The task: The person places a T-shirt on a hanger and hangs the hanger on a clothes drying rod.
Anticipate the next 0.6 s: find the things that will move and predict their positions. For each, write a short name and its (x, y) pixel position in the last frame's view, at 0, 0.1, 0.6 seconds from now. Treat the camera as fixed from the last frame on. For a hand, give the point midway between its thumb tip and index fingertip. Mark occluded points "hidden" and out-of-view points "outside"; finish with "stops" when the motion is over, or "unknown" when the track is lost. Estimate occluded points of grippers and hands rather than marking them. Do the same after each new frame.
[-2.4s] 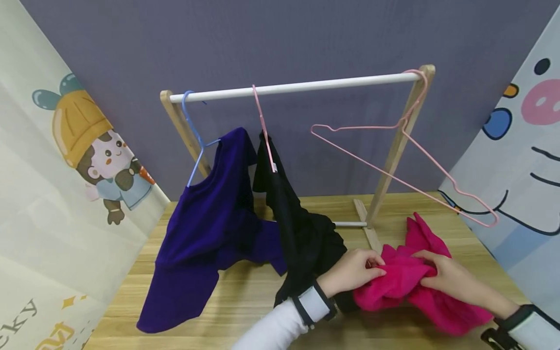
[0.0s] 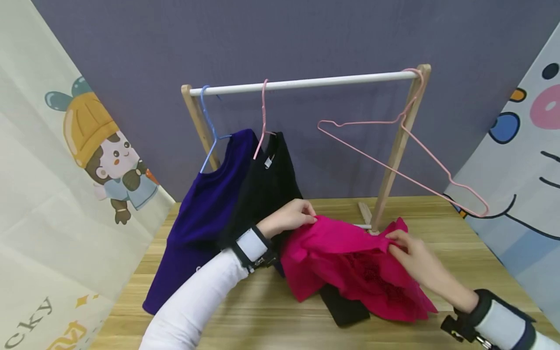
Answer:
right hand: (390, 245) (395, 233) unknown

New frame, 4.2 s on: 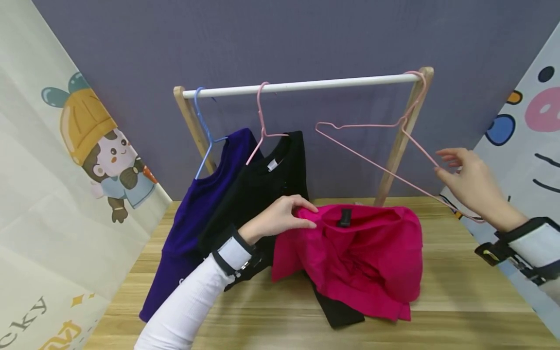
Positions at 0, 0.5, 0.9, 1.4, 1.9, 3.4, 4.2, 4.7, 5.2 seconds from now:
magenta T-shirt: (357, 255) (357, 254) (356, 256) (354, 255) (354, 255) (351, 266) (354, 271) (355, 272) (355, 277)
pink wire hanger: (401, 147) (403, 148) (405, 140) (438, 151) (462, 187) (431, 214) (392, 223) (388, 229) (359, 237)
left hand: (319, 220) (315, 215) (313, 214) (311, 210) (308, 208) (315, 226) (320, 242) (330, 247) (340, 249)
right hand: (442, 163) (430, 150) (426, 138) (462, 145) (490, 178) (456, 205) (418, 217) (413, 224) (382, 236)

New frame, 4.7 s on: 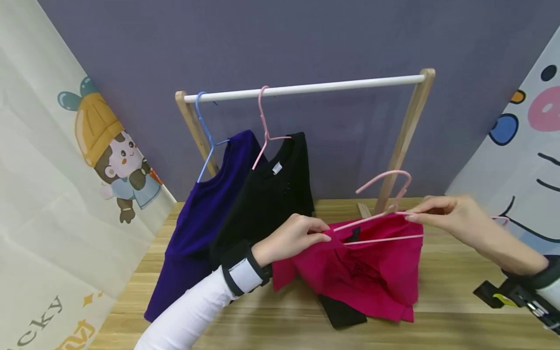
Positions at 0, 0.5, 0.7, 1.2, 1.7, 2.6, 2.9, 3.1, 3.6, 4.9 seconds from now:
pink wire hanger: (389, 221) (361, 229) (352, 232) (342, 224) (325, 213) (318, 214) (317, 213) (317, 213) (313, 214) (319, 221)
left hand: (334, 239) (344, 241) (347, 242) (340, 230) (325, 220) (317, 222) (316, 222) (316, 221) (312, 222) (316, 226)
right hand: (414, 215) (383, 228) (375, 233) (375, 221) (399, 239) (406, 219) (397, 214) (395, 215) (413, 222) (439, 211)

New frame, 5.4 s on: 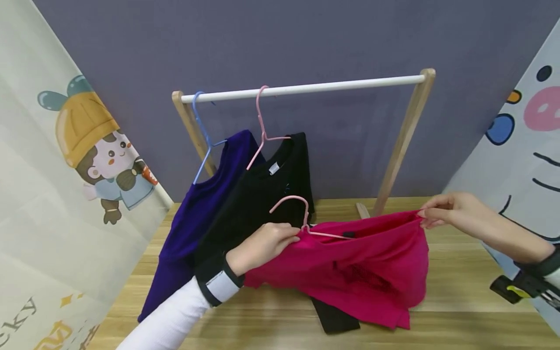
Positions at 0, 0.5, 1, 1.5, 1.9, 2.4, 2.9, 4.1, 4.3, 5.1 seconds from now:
magenta T-shirt: (354, 265) (358, 266) (356, 270) (359, 277) (362, 284) (377, 281) (383, 271) (420, 213) (431, 198) (410, 215)
pink wire hanger: (307, 232) (313, 228) (318, 228) (323, 235) (336, 244) (364, 238) (382, 220) (439, 135) (444, 115) (392, 139)
left hand: (304, 240) (310, 235) (314, 234) (318, 240) (316, 248) (300, 239) (286, 227) (282, 239) (282, 241) (285, 245)
right hand: (425, 214) (388, 217) (366, 234) (375, 257) (394, 283) (428, 287) (441, 261) (512, 165) (507, 149) (437, 164)

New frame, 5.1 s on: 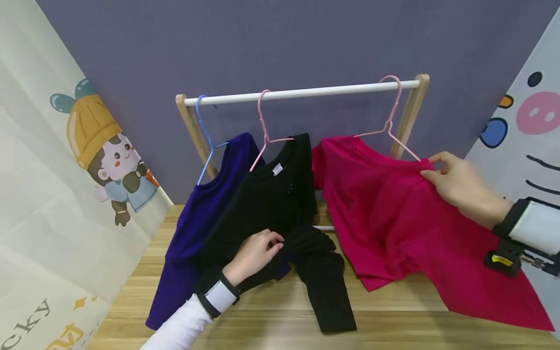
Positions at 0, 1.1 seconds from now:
magenta T-shirt: (407, 216) (382, 223)

